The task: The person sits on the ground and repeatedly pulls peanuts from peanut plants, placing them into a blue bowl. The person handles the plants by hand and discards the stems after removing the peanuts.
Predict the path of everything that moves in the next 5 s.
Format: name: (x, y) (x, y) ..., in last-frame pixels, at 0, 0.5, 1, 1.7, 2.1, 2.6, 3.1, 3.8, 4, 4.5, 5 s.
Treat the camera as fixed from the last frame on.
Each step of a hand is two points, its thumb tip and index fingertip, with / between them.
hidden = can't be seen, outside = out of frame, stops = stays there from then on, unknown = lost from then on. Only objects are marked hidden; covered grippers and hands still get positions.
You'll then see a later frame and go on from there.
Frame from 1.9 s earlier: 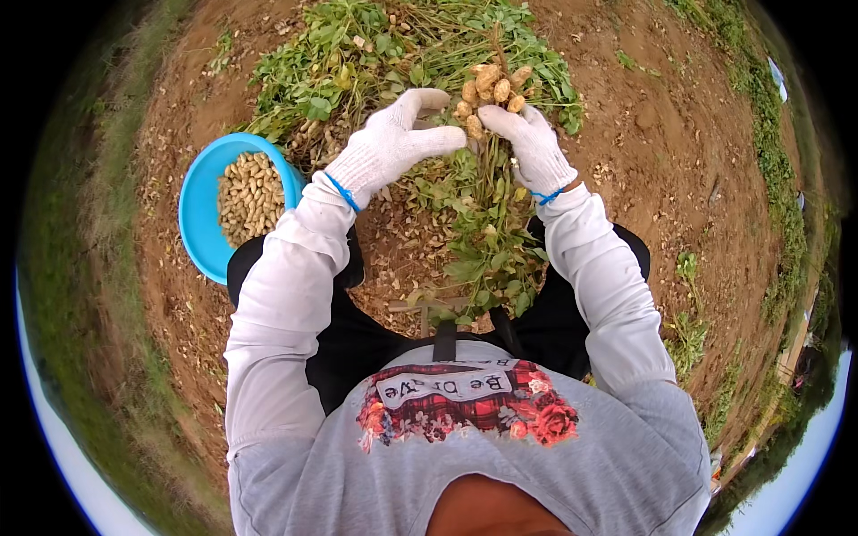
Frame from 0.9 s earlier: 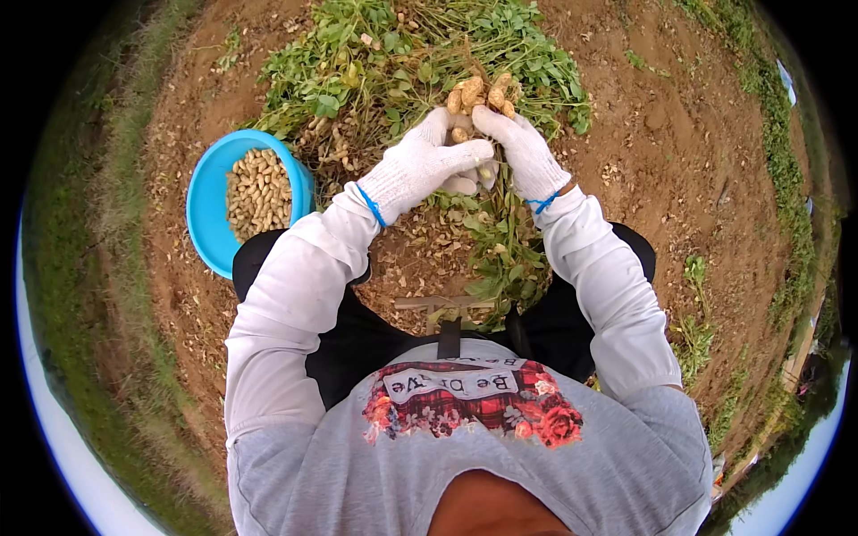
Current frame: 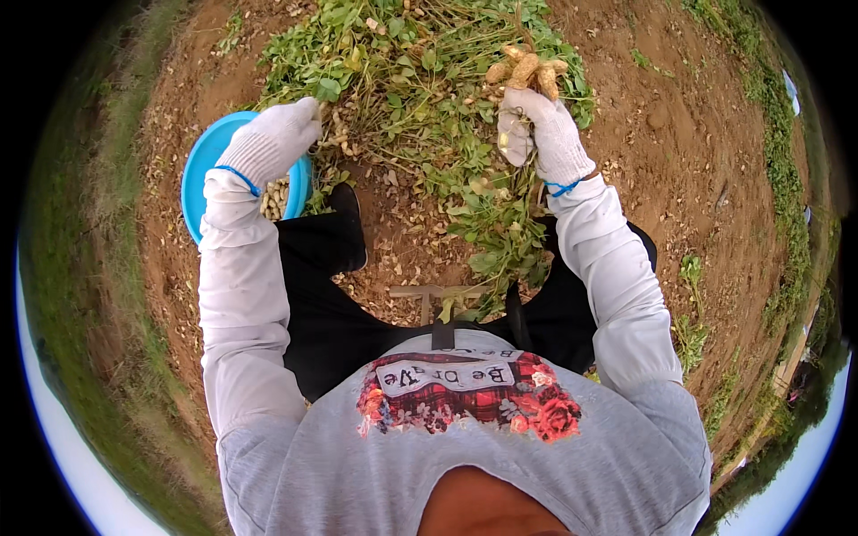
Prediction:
leafy peanut plant with pods: (512, 181) (480, 185) (492, 183) (483, 178) (491, 183) (497, 185) (490, 190) (492, 175) (470, 179) (472, 174) (485, 176)
left hand: (314, 126)/(309, 122) (453, 145)/(432, 132) (247, 136)/(235, 130) (439, 95)/(434, 83) (476, 104)/(432, 63) (464, 100)/(452, 91) (411, 123)/(403, 112) (208, 145)/(193, 136) (305, 92)/(300, 86) (436, 113)/(409, 83) (457, 98)/(439, 96)
right hand: (510, 92)/(509, 105) (460, 99)/(452, 103) (442, 109)/(446, 109) (450, 123)/(462, 87) (455, 113)/(478, 95) (451, 113)/(455, 113) (419, 138)/(431, 130) (469, 83)/(438, 104) (455, 91)/(419, 114) (447, 100)/(439, 102) (456, 96)/(451, 95)

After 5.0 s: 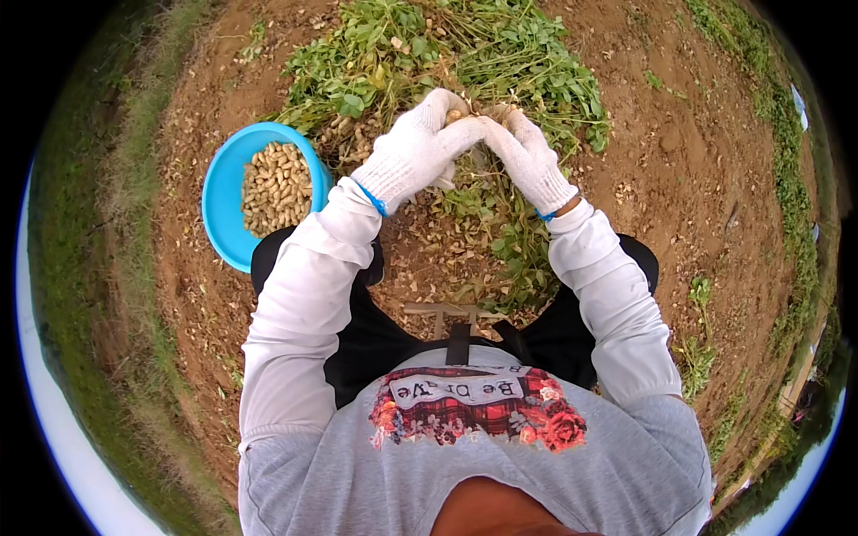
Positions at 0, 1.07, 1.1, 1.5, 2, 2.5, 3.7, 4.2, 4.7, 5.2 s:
leafy peanut plant with pods: (504, 201) (505, 204) (505, 204) (508, 211) (509, 199) (539, 202) (543, 197) (520, 197) stops
left hand: (480, 124)/(463, 121) (485, 130)/(467, 133) (485, 131)/(468, 135) (451, 159)/(447, 154) (472, 121)/(462, 102) (393, 85)/(386, 90) (443, 122)/(462, 130) (493, 138)/(484, 155) (477, 142)/(487, 151) (481, 189)/(476, 181)
right hand: (479, 122)/(473, 120) (476, 131)/(464, 129) (475, 133)/(463, 130) (465, 159)/(449, 159) (482, 126)/(465, 125) (517, 116)/(501, 146) (532, 107)/(505, 146) (497, 115)/(482, 114) (501, 114)/(475, 110) (499, 126)/(476, 131)

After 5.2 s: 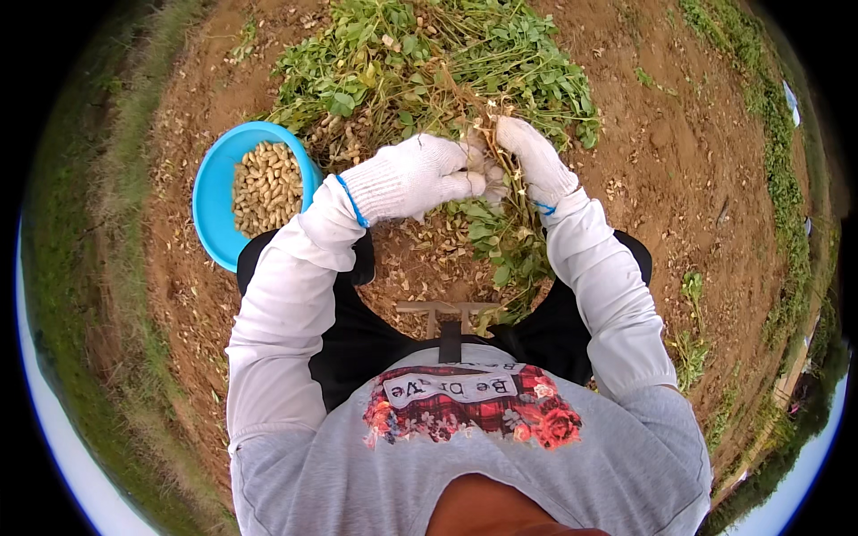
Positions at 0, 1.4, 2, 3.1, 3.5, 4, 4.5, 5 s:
leafy peanut plant with pods: hidden (412, 170) (433, 159) (525, 287) (480, 259) (520, 350) (500, 268) (452, 312)
left hand: (474, 185)/(469, 177) (362, 132)/(347, 129) (428, 184)/(417, 176) (420, 238)/(410, 216) (433, 165)/(458, 173) (439, 112)/(435, 83) (441, 219)/(490, 218) (443, 286)/(461, 262)
right hand: (493, 122)/(469, 127) (750, 268)/(764, 263) (633, 332)/(640, 326) (517, 240)/(498, 228) (536, 172)/(509, 193) (590, 245)/(555, 238) (532, 179)/(530, 173) (506, 201)/(484, 172)

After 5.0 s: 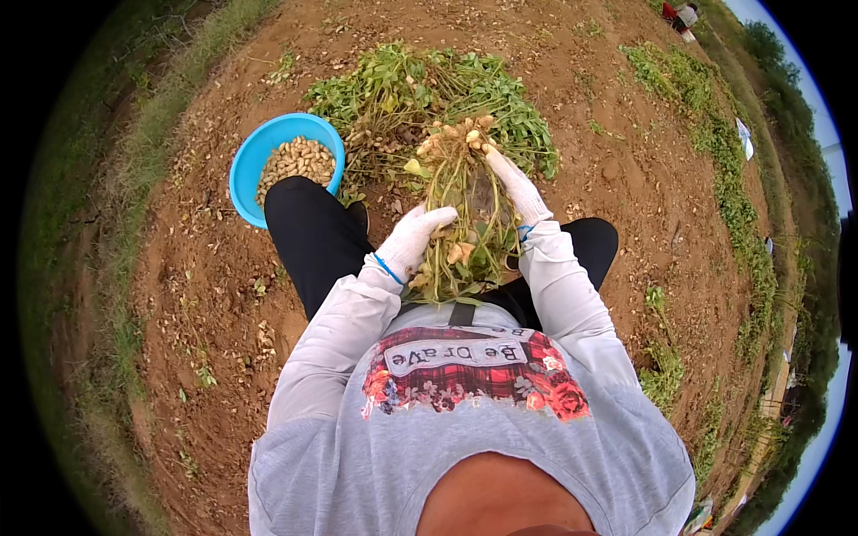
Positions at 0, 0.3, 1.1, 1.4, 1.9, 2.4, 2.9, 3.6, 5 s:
leafy peanut plant with pods: (464, 201) (464, 216) (460, 188) (476, 180) (506, 153) (484, 133) (486, 127) stops
left hand: (453, 207)/(463, 202) (451, 206)/(456, 206) (471, 213)/(438, 193) (480, 228)/(459, 189) (459, 125)/(456, 125) (472, 125)/(456, 114) (447, 91)/(446, 95) (484, 111)/(478, 105) (471, 100)/(471, 108)
right hand: (494, 152)/(477, 151) (475, 181)/(467, 186) (470, 174)/(454, 172) (484, 146)/(470, 157) (512, 121)/(499, 128) (489, 111)/(482, 117) (507, 107)/(489, 110) (485, 115)/(477, 105) (476, 113)/(468, 105)

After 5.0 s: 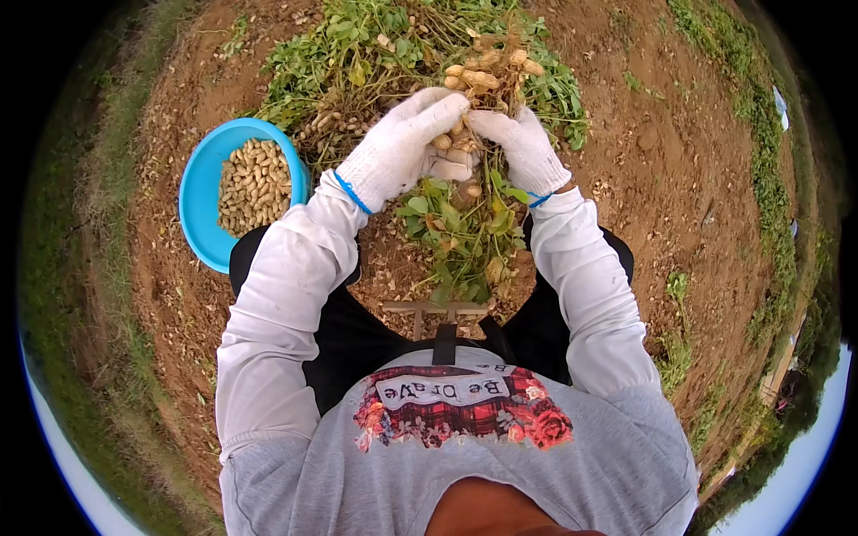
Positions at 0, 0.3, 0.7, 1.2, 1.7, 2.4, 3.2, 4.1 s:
leafy peanut plant with pods: (480, 174) (478, 173) (487, 172) (475, 174) (488, 174) (486, 171) (471, 163) (455, 181)
left hand: (462, 104)/(466, 103) (435, 142)/(424, 126) (426, 109)/(435, 115) (421, 116)/(406, 105) (429, 110)/(441, 108) (249, 131)/(240, 121) (443, 168)/(434, 159) (437, 147)/(427, 109)
right hand: (473, 118)/(461, 96) (472, 130)/(458, 117) (490, 120)/(480, 123) (471, 145)/(465, 134) (502, 104)/(489, 115) (504, 98)/(499, 117) (485, 115)/(468, 116) (432, 164)/(426, 142)

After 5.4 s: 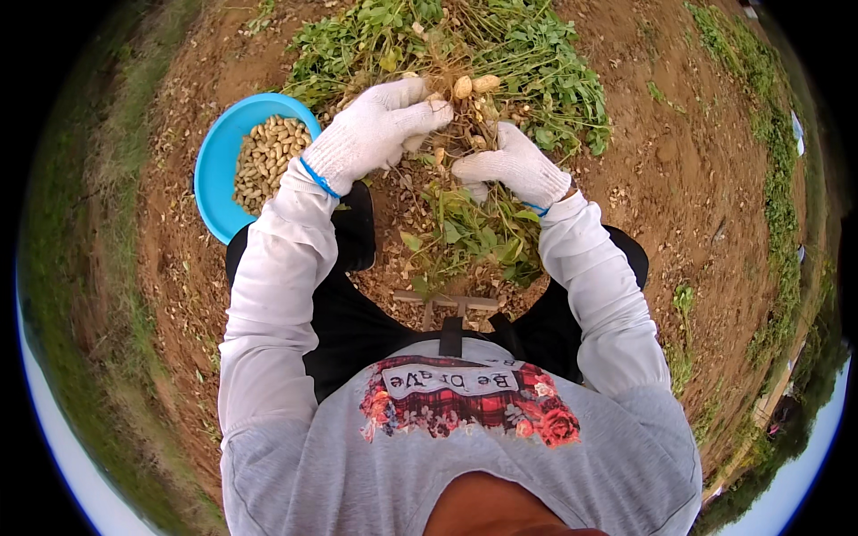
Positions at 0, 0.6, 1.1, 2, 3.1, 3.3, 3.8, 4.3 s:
leafy peanut plant with pods: (477, 181) (492, 182) (471, 182) (468, 179) (486, 173) (495, 183) (489, 188) (491, 190)
left hand: (450, 112)/(441, 118) (331, 77)/(315, 65) (446, 131)/(464, 106) (423, 86)/(427, 70) (499, 184)/(480, 144) (457, 118)/(441, 113) (491, 144)/(463, 105) (489, 137)/(459, 111)
right hand: (458, 168)/(465, 169) (496, 111)/(465, 127) (487, 143)/(470, 112) (481, 111)/(459, 115) (495, 128)/(491, 116) (487, 137)/(486, 130) (476, 166)/(467, 137) (464, 165)/(467, 137)

